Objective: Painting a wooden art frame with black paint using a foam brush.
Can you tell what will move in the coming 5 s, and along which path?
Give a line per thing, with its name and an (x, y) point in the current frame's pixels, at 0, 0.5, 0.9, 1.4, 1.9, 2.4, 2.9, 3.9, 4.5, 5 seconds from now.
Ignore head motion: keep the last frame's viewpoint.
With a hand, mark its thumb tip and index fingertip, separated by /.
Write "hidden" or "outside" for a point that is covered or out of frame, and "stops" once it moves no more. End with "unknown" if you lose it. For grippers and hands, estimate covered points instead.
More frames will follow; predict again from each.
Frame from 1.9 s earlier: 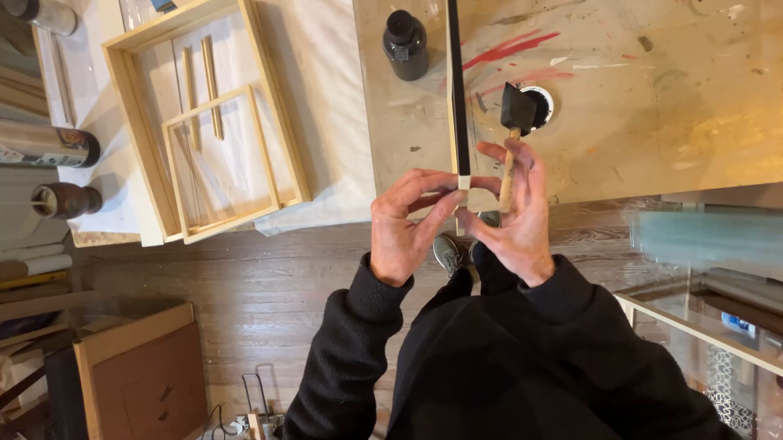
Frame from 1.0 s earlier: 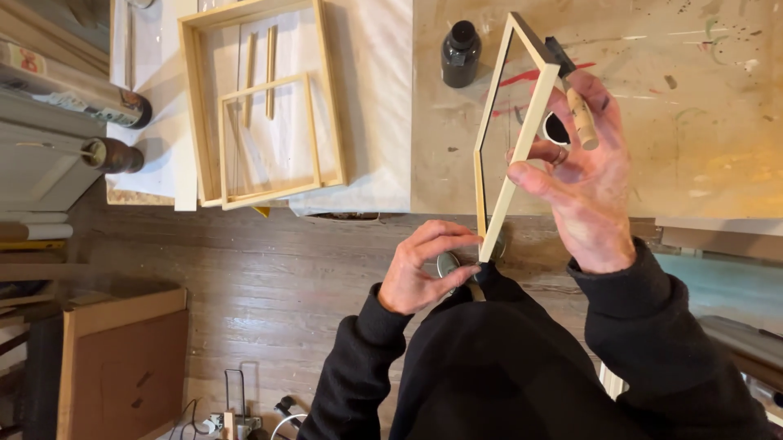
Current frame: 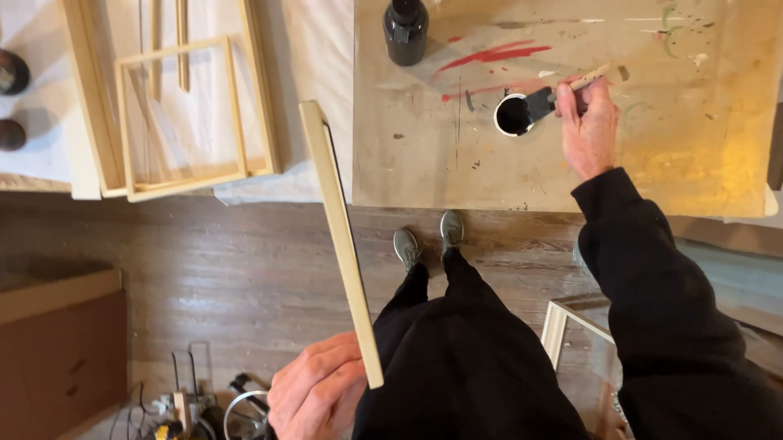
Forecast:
thin wooden frame with black-painted edges: (344, 244) (366, 228) (372, 212) (380, 179) (378, 187) (378, 188) (380, 188) (394, 210) (380, 191) (369, 185)
foam brush with wooden handle: (560, 94) (529, 98) (529, 90) (551, 174) (507, 236) (498, 248) (490, 231) outside (521, 133) (546, 251)
left hand: (373, 352)/(357, 354) (403, 335)/(385, 331) (412, 321)/(398, 319) (417, 302)/(407, 294) (416, 313)/(406, 303) (414, 317)/(405, 307) (413, 323)/(407, 313) (419, 351)/(413, 344) (410, 333)/(404, 326) (411, 326)/(403, 320)
right hand: (562, 88)/(568, 87) (526, 96)/(531, 94) (526, 89)/(527, 87) (588, 140)/(576, 117) (507, 252)/(497, 226) (502, 259)/(488, 229) (490, 255)/(477, 224) outside unknown

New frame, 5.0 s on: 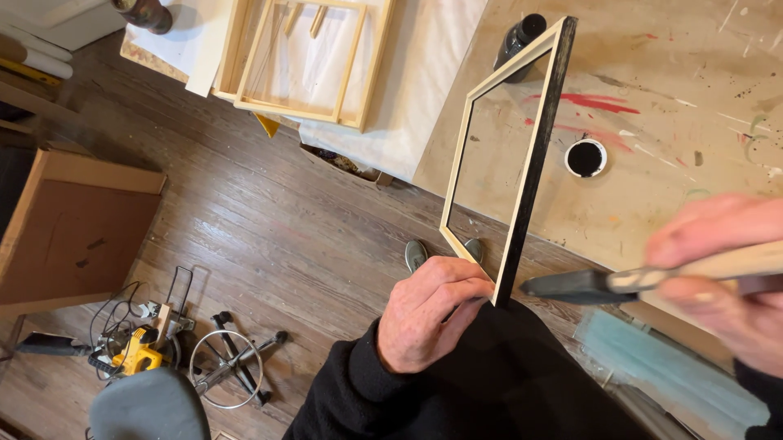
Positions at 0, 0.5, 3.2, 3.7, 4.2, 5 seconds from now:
thin wooden frame with black-painted edges: (504, 161) (507, 166) (538, 192) (527, 186) (515, 164) (503, 156)
foam brush with wooden handle: (642, 279) (632, 260) (715, 123) (653, 223) (580, 343) (636, 317)
left hand: (481, 300)/(488, 285) (478, 307)/(485, 291) (491, 331)/(499, 316) (486, 320)/(493, 308) (485, 304)/(493, 291) (482, 297)/(487, 281)
right hand: (662, 278)/(672, 244) (650, 245)/(656, 228) (737, 50)/(731, 81) unknown

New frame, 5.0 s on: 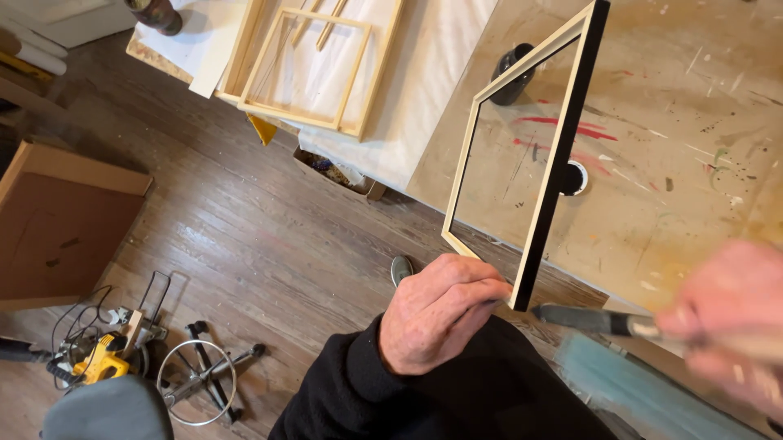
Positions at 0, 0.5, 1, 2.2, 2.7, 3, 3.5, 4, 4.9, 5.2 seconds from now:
thin wooden frame with black-painted edges: (521, 159) (530, 178) (567, 121) (491, 122) (504, 145) (505, 154) (503, 170) (492, 181) (500, 178) (502, 174)
foam brush with wooden handle: (648, 326) hidden hidden (615, 116) (604, 127) (586, 129) (574, 142) (659, 172) (633, 160) (630, 161)
left hand: (494, 302)/(502, 286) (499, 327)/(508, 313) (519, 249)/(525, 221) (501, 113)/(498, 84) (502, 170)/(504, 139) (497, 169)/(498, 140) (494, 184)/(492, 155) (484, 195)/(485, 164) (493, 200)/(492, 171) (495, 200)/(496, 170)

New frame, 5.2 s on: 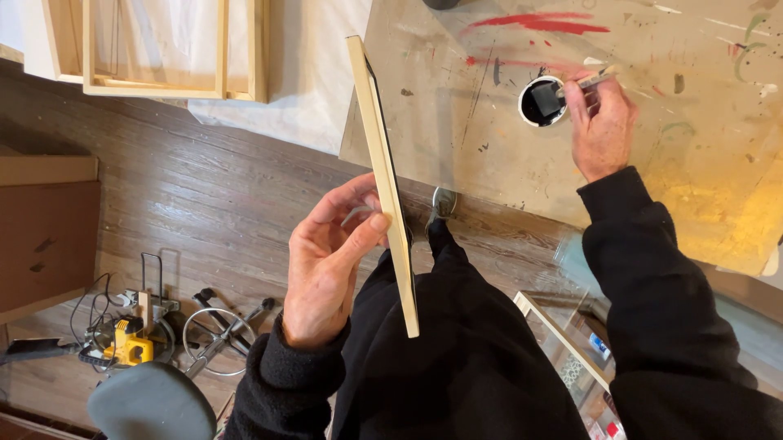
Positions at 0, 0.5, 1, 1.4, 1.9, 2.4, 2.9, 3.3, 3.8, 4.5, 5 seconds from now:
thin wooden frame with black-painted edges: (385, 186) (387, 195) (386, 205) (376, 216) (373, 231) (374, 239) (371, 241) (365, 241) (362, 243) (343, 236) (329, 239)
foam brush with wooden handle: (573, 88) (592, 81) (522, 184) (440, 211) (400, 127) (415, 13) (416, 60) (438, 11) (433, 1) (424, 252) (414, 222)
left hand: (382, 225)/(378, 181) (383, 226)/(382, 183) (357, 210)/(389, 186) (325, 209)/(387, 195) (321, 225)/(385, 210) (321, 230)/(387, 217) (314, 233)/(386, 220) (306, 238)/(382, 224) (303, 242)/(377, 224) (282, 233)/(362, 212) (265, 237)/(347, 215)
right hand: (568, 87)/(576, 85) (602, 78)/(600, 77) (536, 170)/(523, 164) (429, 219)/(428, 202) (383, 131)/(394, 104) outside (406, 8)/(423, 21) outside outside (407, 242)/(384, 227) (410, 222)/(371, 215)

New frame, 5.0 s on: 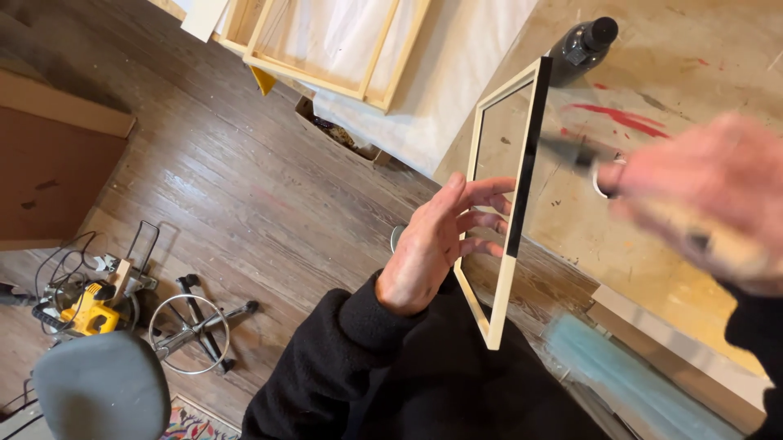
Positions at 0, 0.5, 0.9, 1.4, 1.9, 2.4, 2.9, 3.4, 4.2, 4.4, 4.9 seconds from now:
thin wooden frame with black-painted edges: (500, 198) (495, 183) (498, 183) (483, 175) (484, 169) (481, 174) (489, 182) (484, 183) (481, 172) stops
foam brush with wooden handle: (630, 189) (576, 263) (591, 227) (565, 276) (569, 343) (652, 322) (606, 226) (589, 251) (564, 353) (575, 335) (570, 350)
left hand: (455, 175)/(515, 186) (452, 163)/(510, 169) (449, 158)/(511, 161) (439, 150)/(500, 151) (439, 147)/(497, 148) (437, 145)/(496, 145) (448, 150)/(505, 150) (441, 148)/(501, 148) (436, 140)/(495, 139) stops
right hand: (604, 196)/(607, 170) (566, 290)/(568, 253) (573, 253)/(579, 212) (562, 317)/(556, 277) (574, 363)/(557, 323) (669, 345)/(660, 320) (608, 250)/(626, 217) (605, 301)/(603, 251) (610, 422)/(577, 373) (623, 420)/(589, 359) (599, 410)/(585, 378)

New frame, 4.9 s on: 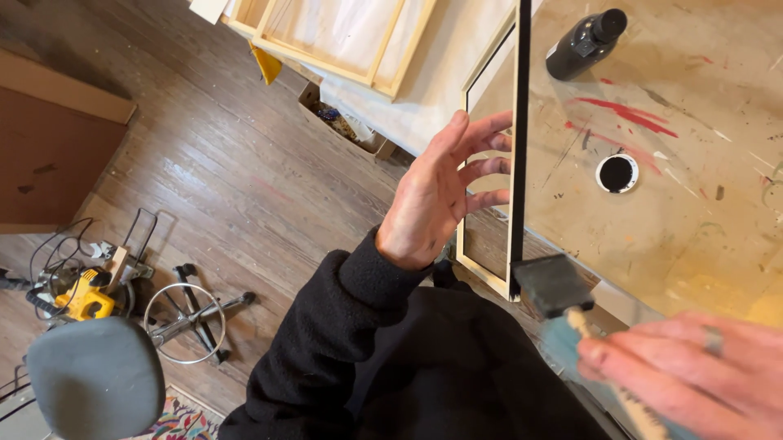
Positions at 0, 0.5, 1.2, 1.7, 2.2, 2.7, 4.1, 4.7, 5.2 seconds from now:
thin wooden frame with black-painted edges: (493, 153) (498, 149) (493, 148) (501, 150) (498, 159) (502, 157) (593, 187) (601, 206) (778, 280)
foam brush with wooden handle: (585, 332) (576, 365) (587, 371) (606, 275) (604, 251) (610, 209) (711, 170) (635, 173) outside
left hand: (454, 117)/(513, 119) (458, 115)/(518, 119) (452, 114)/(512, 118) (458, 120)/(519, 124) (458, 121)/(519, 124) (459, 124)/(522, 129) (526, 143)/(579, 155) (602, 158)/(648, 174) (742, 223)/(774, 249)
right hand: (614, 394)/(600, 359) (604, 406)/(599, 387) (621, 413)/(612, 383) (601, 275)/(596, 257) (601, 253)/(595, 239) (598, 223)/(593, 203) (678, 178)/(691, 160) (573, 201)/(630, 167) (779, 289)/outside

